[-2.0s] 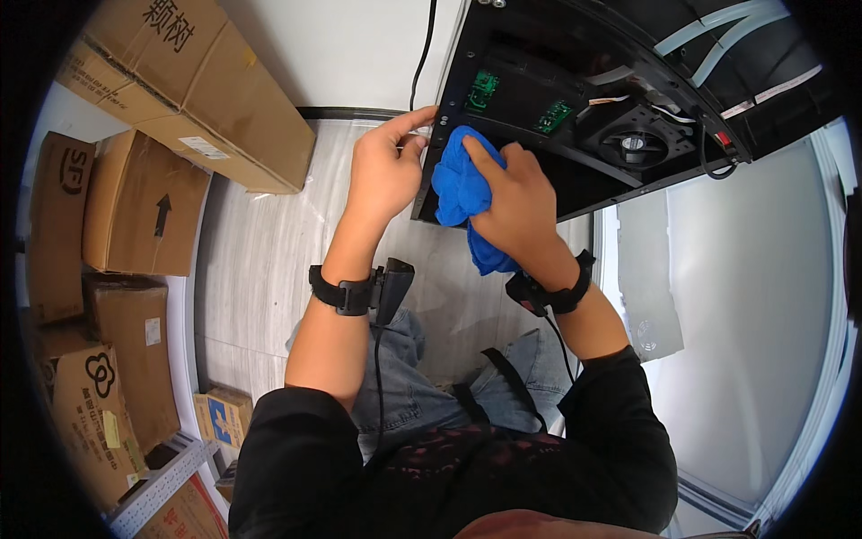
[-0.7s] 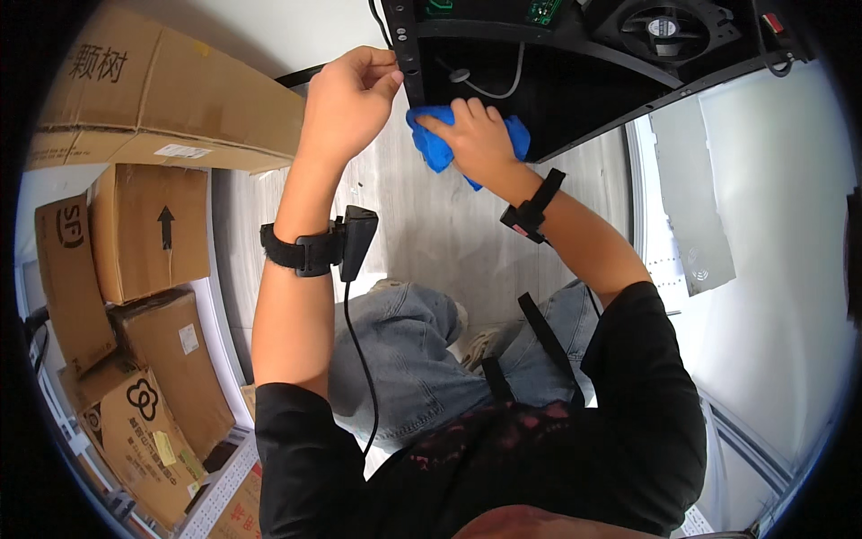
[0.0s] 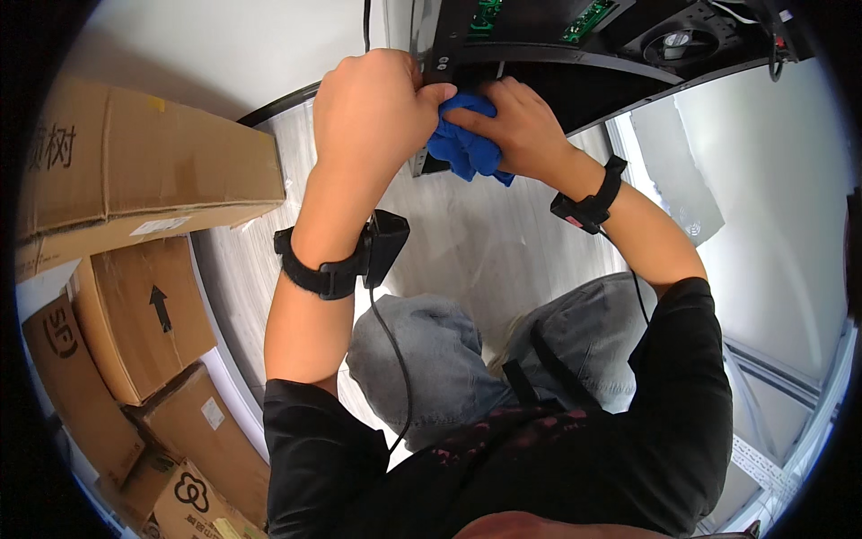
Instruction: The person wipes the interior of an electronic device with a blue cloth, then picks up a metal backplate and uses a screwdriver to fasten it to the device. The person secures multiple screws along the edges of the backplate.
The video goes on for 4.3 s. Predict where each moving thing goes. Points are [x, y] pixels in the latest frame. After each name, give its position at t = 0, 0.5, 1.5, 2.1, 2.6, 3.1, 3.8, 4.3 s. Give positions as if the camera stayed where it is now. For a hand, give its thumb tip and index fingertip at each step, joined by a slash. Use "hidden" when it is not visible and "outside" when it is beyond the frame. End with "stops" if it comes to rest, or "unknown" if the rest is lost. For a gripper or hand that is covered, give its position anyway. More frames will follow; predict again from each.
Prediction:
blue cloth: [467, 137] [441, 167] [444, 172] [465, 170] [473, 180] [615, 186] [741, 71] [602, 130]
left hand: [442, 87]/[406, 93] [430, 106]/[399, 117] [406, 158]/[397, 156] [418, 157]/[403, 161] [410, 169]/[399, 175] [515, 146]/[517, 132] [579, 82]/[565, 84] [562, 84]/[571, 76]
right hand: [478, 139]/[441, 116] [447, 167]/[422, 155] [439, 168]/[415, 168] [435, 177]/[420, 177] [468, 178]/[448, 169] [622, 180]/[591, 150] [721, 70]/[767, 32] [601, 136]/[601, 103]

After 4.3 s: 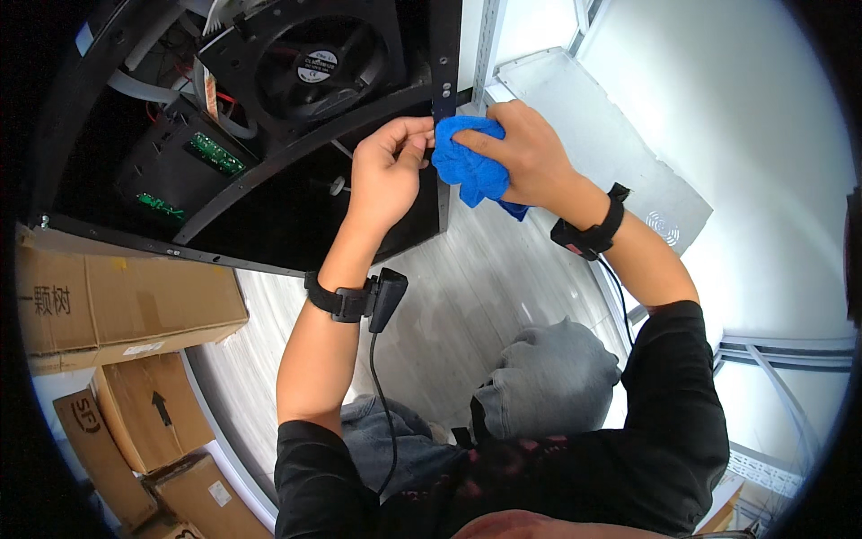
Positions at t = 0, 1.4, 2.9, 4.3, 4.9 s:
blue cloth: [474, 162] [471, 173] [465, 223] [476, 150] [459, 229]
left hand: [424, 136]/[434, 125] [410, 174]/[427, 149] [436, 209]/[425, 210] [422, 200]/[420, 194] [410, 200]/[414, 182]
right hand: [485, 168]/[452, 136] [478, 185]/[452, 163] [461, 225]/[441, 219] [474, 155]/[471, 106] [467, 232]/[436, 209]

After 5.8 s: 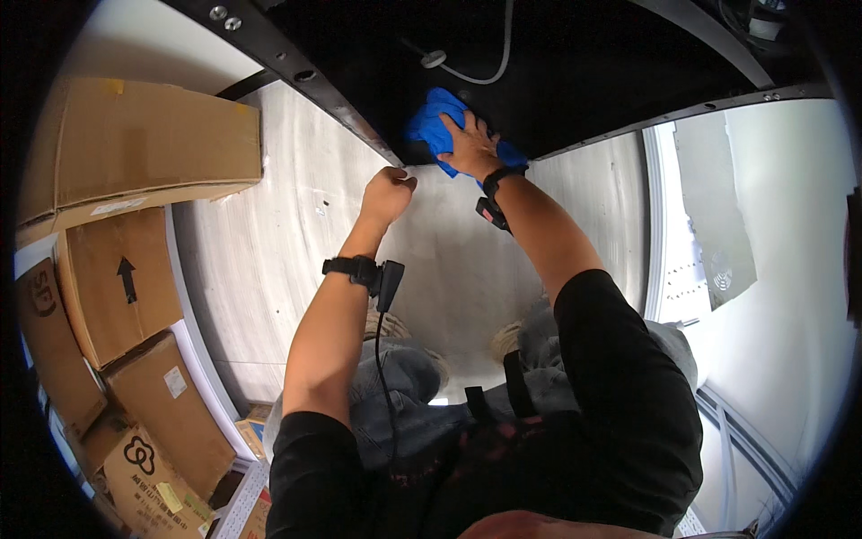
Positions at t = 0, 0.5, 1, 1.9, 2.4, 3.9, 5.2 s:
blue cloth: [447, 129] [466, 138] [434, 115] [460, 140] [495, 113] [434, 89] [436, 146]
left hand: [411, 181]/[401, 175] [404, 157]/[384, 176] [399, 152]/[380, 163] [405, 158]/[397, 179] [437, 190]/[417, 167] [399, 191]/[384, 164] [425, 185]/[391, 164]
right hand: [443, 152]/[443, 114] [470, 152]/[456, 143] [426, 125]/[425, 120] [462, 158]/[449, 140] [493, 123]/[499, 104] [437, 103]/[431, 85] [420, 174]/[414, 157]

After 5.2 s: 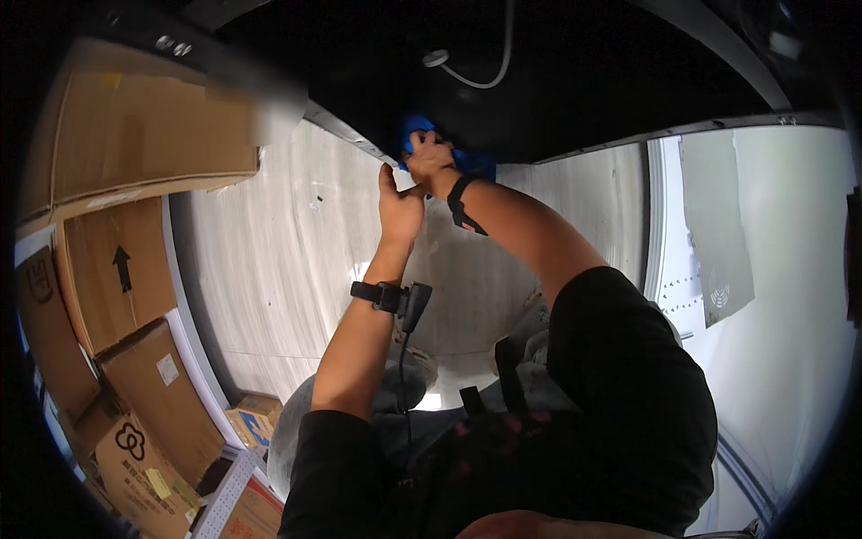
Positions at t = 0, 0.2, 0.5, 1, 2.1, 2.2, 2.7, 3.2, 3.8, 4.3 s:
blue cloth: [434, 146] [438, 153] [481, 154] [503, 157] [498, 113] [502, 115] [439, 144] [425, 125] [432, 141] [384, 99]
left hand: [419, 186]/[386, 163] [430, 180]/[417, 162] [433, 171]/[418, 159] [443, 180]/[422, 156] [440, 192]/[422, 161] [442, 191]/[425, 160] [419, 177]/[410, 168] [398, 184]/[385, 165] [381, 175]/[358, 154] [367, 148]/[347, 128]
right hand: [416, 174]/[411, 156] [428, 174]/[424, 160] [480, 175]/[474, 151] [498, 165]/[510, 137] [492, 134]/[504, 100] [496, 137]/[505, 103] [443, 162]/[434, 129] [421, 141]/[424, 136] [430, 158]/[411, 147] [399, 116]/[372, 78]

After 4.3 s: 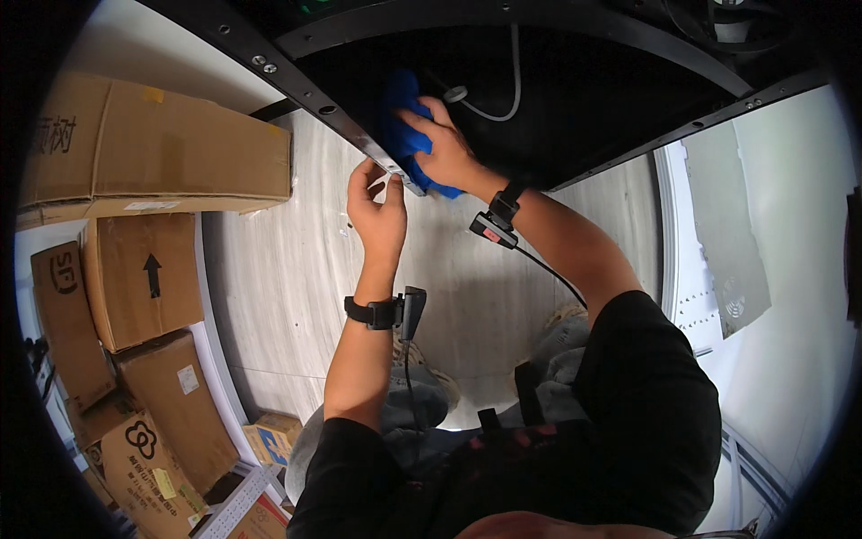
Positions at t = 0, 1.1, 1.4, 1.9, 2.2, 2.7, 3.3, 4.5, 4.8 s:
blue cloth: [408, 131] [468, 192] [493, 193] [531, 183] [498, 189] [486, 189] [492, 187] [513, 199] [521, 178]
left hand: [394, 175]/[376, 156] [434, 216]/[429, 203] [443, 214]/[434, 197] [451, 217]/[439, 190] stops
right hand: [422, 147]/[398, 111] [436, 207]/[432, 193] [475, 202]/[467, 188] [524, 196]/[519, 171] [489, 210]/[476, 184] [484, 198]/[470, 178] [490, 205]/[480, 172] [507, 190]/[522, 169] [512, 171]/[532, 143]

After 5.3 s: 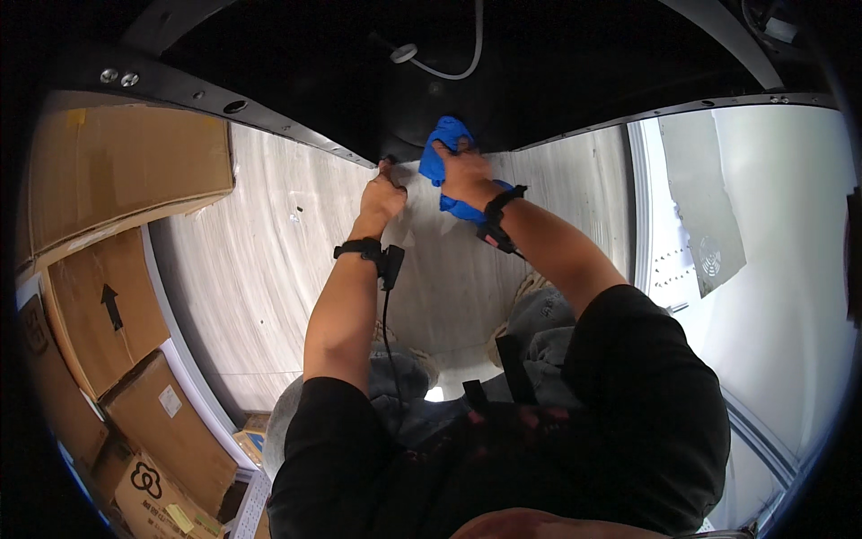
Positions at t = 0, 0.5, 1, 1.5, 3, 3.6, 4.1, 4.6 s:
blue cloth: [451, 159] [436, 161] [479, 149] [435, 186] hidden [711, 136] [677, 132] [617, 146]
left hand: [398, 190]/[383, 158] [396, 192]/[379, 160] [405, 191]/[386, 158] [406, 158]/[395, 130] [673, 176]/[681, 74] [640, 158]/[686, 72] [598, 130]/[643, 71] [599, 120]/[643, 72]
right hand: [447, 183]/[436, 142] [429, 174]/[412, 159] [470, 167]/[459, 142] [429, 184]/[415, 133] unknown

